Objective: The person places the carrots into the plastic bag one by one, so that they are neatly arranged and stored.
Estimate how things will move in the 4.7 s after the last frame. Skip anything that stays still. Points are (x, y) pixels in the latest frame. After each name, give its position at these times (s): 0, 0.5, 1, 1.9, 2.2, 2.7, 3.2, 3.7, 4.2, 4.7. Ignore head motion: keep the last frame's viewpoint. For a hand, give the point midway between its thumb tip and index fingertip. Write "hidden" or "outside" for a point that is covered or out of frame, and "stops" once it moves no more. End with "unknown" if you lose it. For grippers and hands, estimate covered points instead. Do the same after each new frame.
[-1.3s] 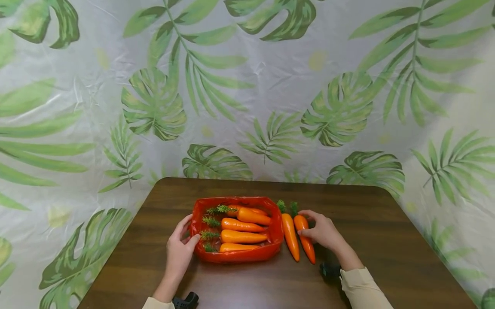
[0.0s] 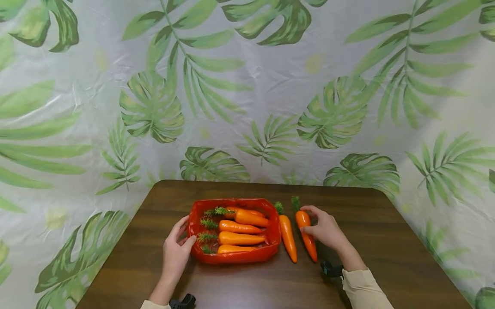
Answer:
dark orange carrot: (306, 233) (307, 225) (300, 217) (284, 204) (278, 202) (266, 202) (255, 205) (247, 212) (243, 218) (246, 223)
right hand: (303, 217) (304, 210) (298, 203) (281, 193) (276, 191) (262, 192) (252, 199) (245, 208) (240, 217) (241, 221)

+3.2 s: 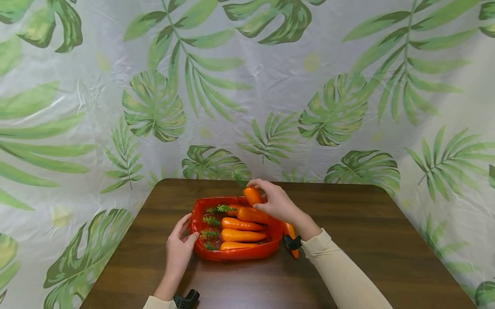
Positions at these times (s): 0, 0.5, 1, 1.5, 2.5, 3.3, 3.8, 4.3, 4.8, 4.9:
dark orange carrot: (257, 203) (249, 210) (245, 215) (248, 220) (248, 227) stops
right hand: (254, 196) (247, 205) (242, 214) (243, 218) (252, 212) (274, 202) (283, 204) (288, 212) (285, 217) (285, 217)

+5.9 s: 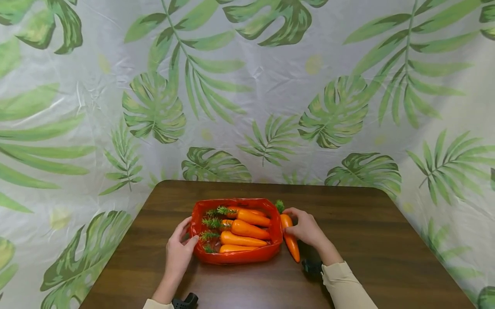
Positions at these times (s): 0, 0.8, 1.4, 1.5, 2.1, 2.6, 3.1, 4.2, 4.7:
light orange carrot: (290, 236) (289, 230) (289, 216) (288, 215) (275, 203) (259, 214) (253, 221) (247, 236) (246, 240)
right hand: (286, 221) (285, 214) (286, 202) (285, 200) (272, 193) (256, 204) (250, 215) (243, 234) (244, 237)

